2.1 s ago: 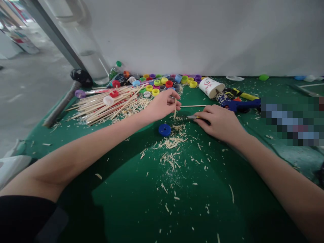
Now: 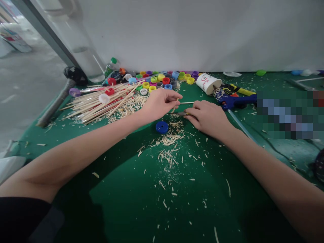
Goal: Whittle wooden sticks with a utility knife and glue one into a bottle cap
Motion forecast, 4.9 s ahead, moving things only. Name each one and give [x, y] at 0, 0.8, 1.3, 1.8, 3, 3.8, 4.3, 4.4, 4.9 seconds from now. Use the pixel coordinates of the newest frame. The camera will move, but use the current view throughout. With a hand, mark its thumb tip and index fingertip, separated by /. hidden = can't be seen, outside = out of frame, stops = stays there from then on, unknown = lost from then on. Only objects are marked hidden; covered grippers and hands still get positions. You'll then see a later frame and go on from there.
short wooden stick: [175, 107] [174, 106] [174, 105] [175, 105] [176, 106] [175, 106] [181, 103] [182, 103] [184, 100]
yellow and black utility knife: [187, 114] [186, 114] [188, 115] [187, 113] [184, 113] [182, 114] [186, 121] [187, 124] [189, 124]
left hand: [179, 103]/[182, 100] [177, 103]/[181, 100] [178, 101]/[182, 100] [179, 101]/[178, 102] [179, 102]/[185, 100] [177, 101]/[186, 100] [179, 92]/[181, 90] [180, 93]/[182, 91] [179, 90]/[183, 90]

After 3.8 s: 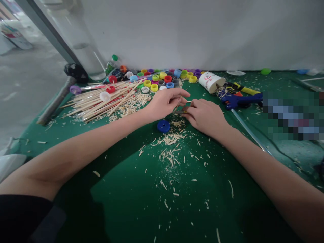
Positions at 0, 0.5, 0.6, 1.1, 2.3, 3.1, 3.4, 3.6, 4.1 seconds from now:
short wooden stick: [178, 105] [183, 102] [185, 102] [187, 98] [188, 100] [189, 102] [189, 103] [184, 100] [177, 108]
yellow and black utility knife: [184, 113] [188, 121] [189, 124] [192, 123] [192, 123] [192, 123] [191, 123] [191, 124] [200, 117]
left hand: [180, 99]/[189, 98] [182, 90]/[184, 88] [183, 91]/[185, 89] [182, 88]/[186, 88] [185, 88]/[189, 88] [188, 90]/[190, 90] [187, 90]/[190, 89] [184, 88]/[186, 88] [185, 102]/[181, 102]
right hand: [184, 114]/[186, 113] [187, 112]/[184, 115] [187, 112]/[185, 114] [191, 109]/[191, 110] [193, 112]/[194, 115] [193, 113]/[194, 116] [194, 115]/[192, 117] [188, 121]/[187, 119] [189, 122]/[195, 119]

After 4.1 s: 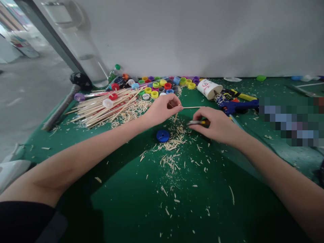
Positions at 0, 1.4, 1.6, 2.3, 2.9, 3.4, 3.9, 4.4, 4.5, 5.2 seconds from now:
yellow and black utility knife: [199, 123] [196, 125] [195, 125] [198, 126] [196, 121] [194, 121] [191, 122] stops
left hand: [184, 108]/[180, 109] [181, 106]/[178, 108] [181, 106]/[177, 108] [181, 106]/[178, 108] [183, 106]/[179, 110] [183, 108]/[182, 111] [184, 111]/[187, 108] [183, 112]/[189, 111] [184, 112]/[184, 112] [182, 110]/[187, 112]
right hand: [189, 127]/[194, 125] [194, 117]/[188, 118] [197, 114]/[190, 115] [204, 109]/[189, 115] [192, 123]/[192, 122] [190, 123]/[192, 121] [188, 123]/[189, 122] stops

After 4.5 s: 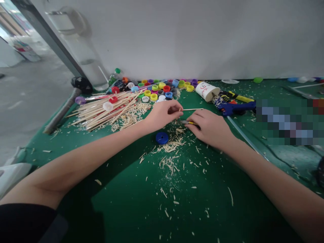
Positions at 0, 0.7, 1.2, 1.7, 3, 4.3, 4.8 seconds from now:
left hand: [182, 114]/[183, 113] [180, 112]/[186, 114] [182, 113]/[177, 116] [181, 115]/[178, 116] [182, 116]/[172, 114] [182, 115]/[177, 117] [181, 113]/[174, 116]

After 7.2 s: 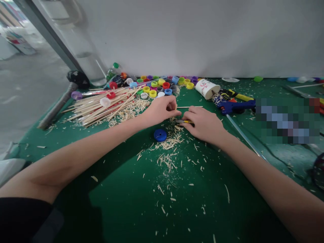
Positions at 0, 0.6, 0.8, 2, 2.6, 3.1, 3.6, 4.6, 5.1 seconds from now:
left hand: [180, 113]/[174, 112] [176, 111]/[180, 113] [178, 112]/[180, 114] [174, 110]/[179, 107] [177, 111]/[173, 111] [175, 110]/[176, 107] [175, 109]/[178, 108] [179, 111]/[174, 112] [178, 110]/[173, 112]

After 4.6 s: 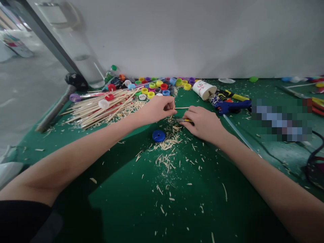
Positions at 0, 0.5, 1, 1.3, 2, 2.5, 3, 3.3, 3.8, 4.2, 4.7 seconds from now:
left hand: [176, 112]/[171, 113] [176, 110]/[170, 113] [173, 110]/[178, 115] [176, 113]/[175, 116] [170, 107]/[175, 108] [172, 109]/[169, 110] [170, 107]/[173, 109] [170, 107]/[176, 107] [169, 107]/[168, 108] [171, 108]/[166, 108] [170, 108]/[174, 106]

